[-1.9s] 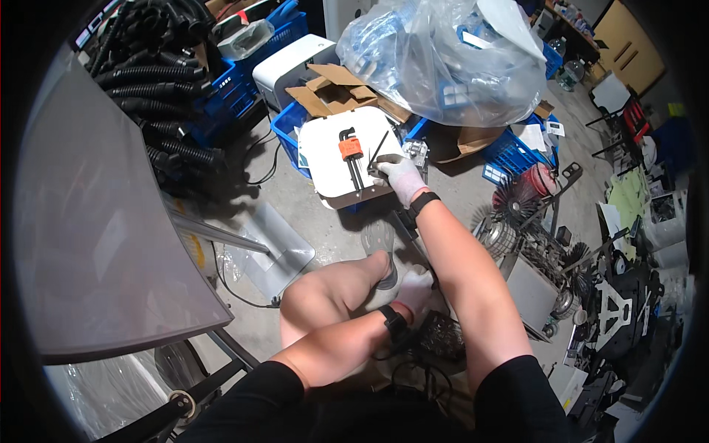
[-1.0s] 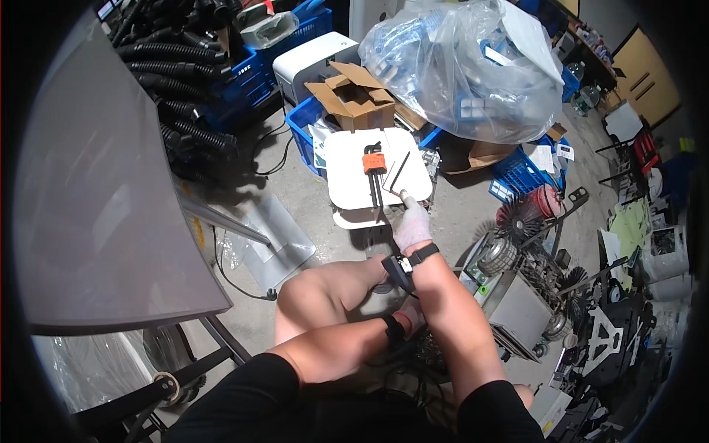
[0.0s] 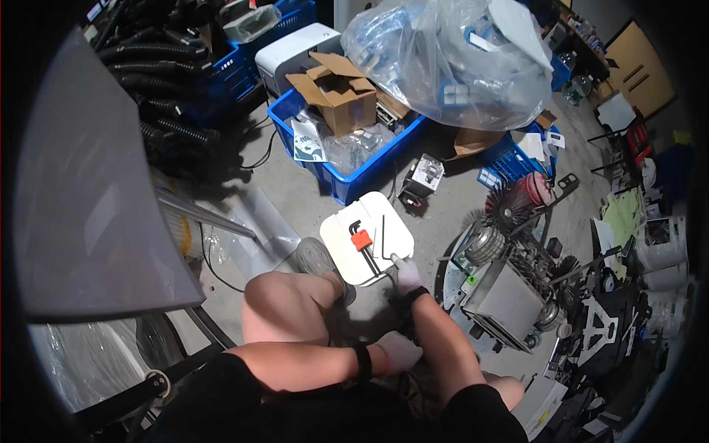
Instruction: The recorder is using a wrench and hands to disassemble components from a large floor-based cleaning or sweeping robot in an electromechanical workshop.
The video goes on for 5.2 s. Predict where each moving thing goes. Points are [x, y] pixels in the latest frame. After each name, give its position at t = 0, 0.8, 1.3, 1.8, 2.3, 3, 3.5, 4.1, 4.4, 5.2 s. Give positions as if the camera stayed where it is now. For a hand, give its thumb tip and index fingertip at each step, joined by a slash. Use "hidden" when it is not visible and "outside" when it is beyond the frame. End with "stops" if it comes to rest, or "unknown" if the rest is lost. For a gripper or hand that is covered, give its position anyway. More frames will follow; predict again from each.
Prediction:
oblong metal motor module: [421, 183] [410, 220] [429, 177] [428, 165] [416, 153] [418, 168] stops
small hex wrench: hidden hidden hidden hidden hidden [439, 272] [509, 359] [545, 369] [519, 362] [493, 343]
left hand: [407, 361]/[406, 358] [405, 348]/[406, 342] [407, 343]/[409, 337] [408, 346]/[410, 340] [410, 351]/[412, 338] [444, 316]/[442, 301] [491, 326]/[488, 315] [492, 322]/[489, 321] [487, 345]/[481, 342] [482, 387]/[478, 383]
right hand: [392, 259]/[389, 256] [408, 247]/[407, 243] [444, 173]/[446, 175] [446, 165]/[448, 168] [413, 160]/[423, 163] [453, 257]/[440, 250] [504, 370]/[504, 356] [546, 373]/[542, 368] [524, 364]/[518, 360] [494, 343]/[493, 343]

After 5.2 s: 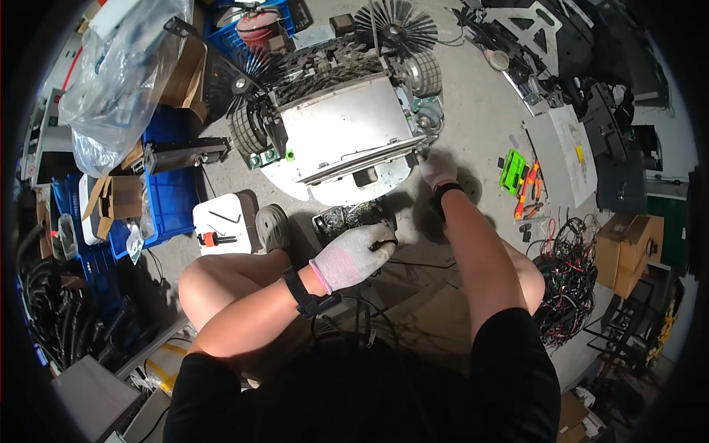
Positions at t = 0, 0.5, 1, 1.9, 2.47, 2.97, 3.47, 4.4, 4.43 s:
left hand: [393, 246]/[392, 242] [391, 254]/[389, 248] [385, 253]/[385, 247] [384, 264]/[386, 254] [383, 267]/[385, 256] [386, 271]/[390, 257] [385, 271]/[388, 261] [386, 270]/[390, 259] [389, 271]/[393, 260]

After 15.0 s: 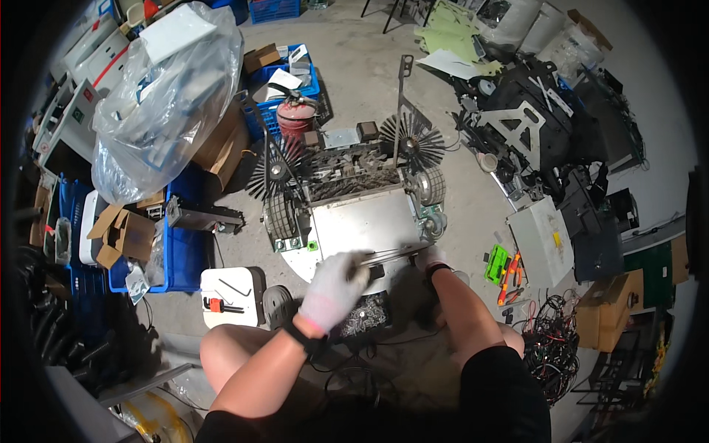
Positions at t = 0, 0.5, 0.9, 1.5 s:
left hand: [369, 275]/[364, 260] [353, 254]/[348, 254] stops

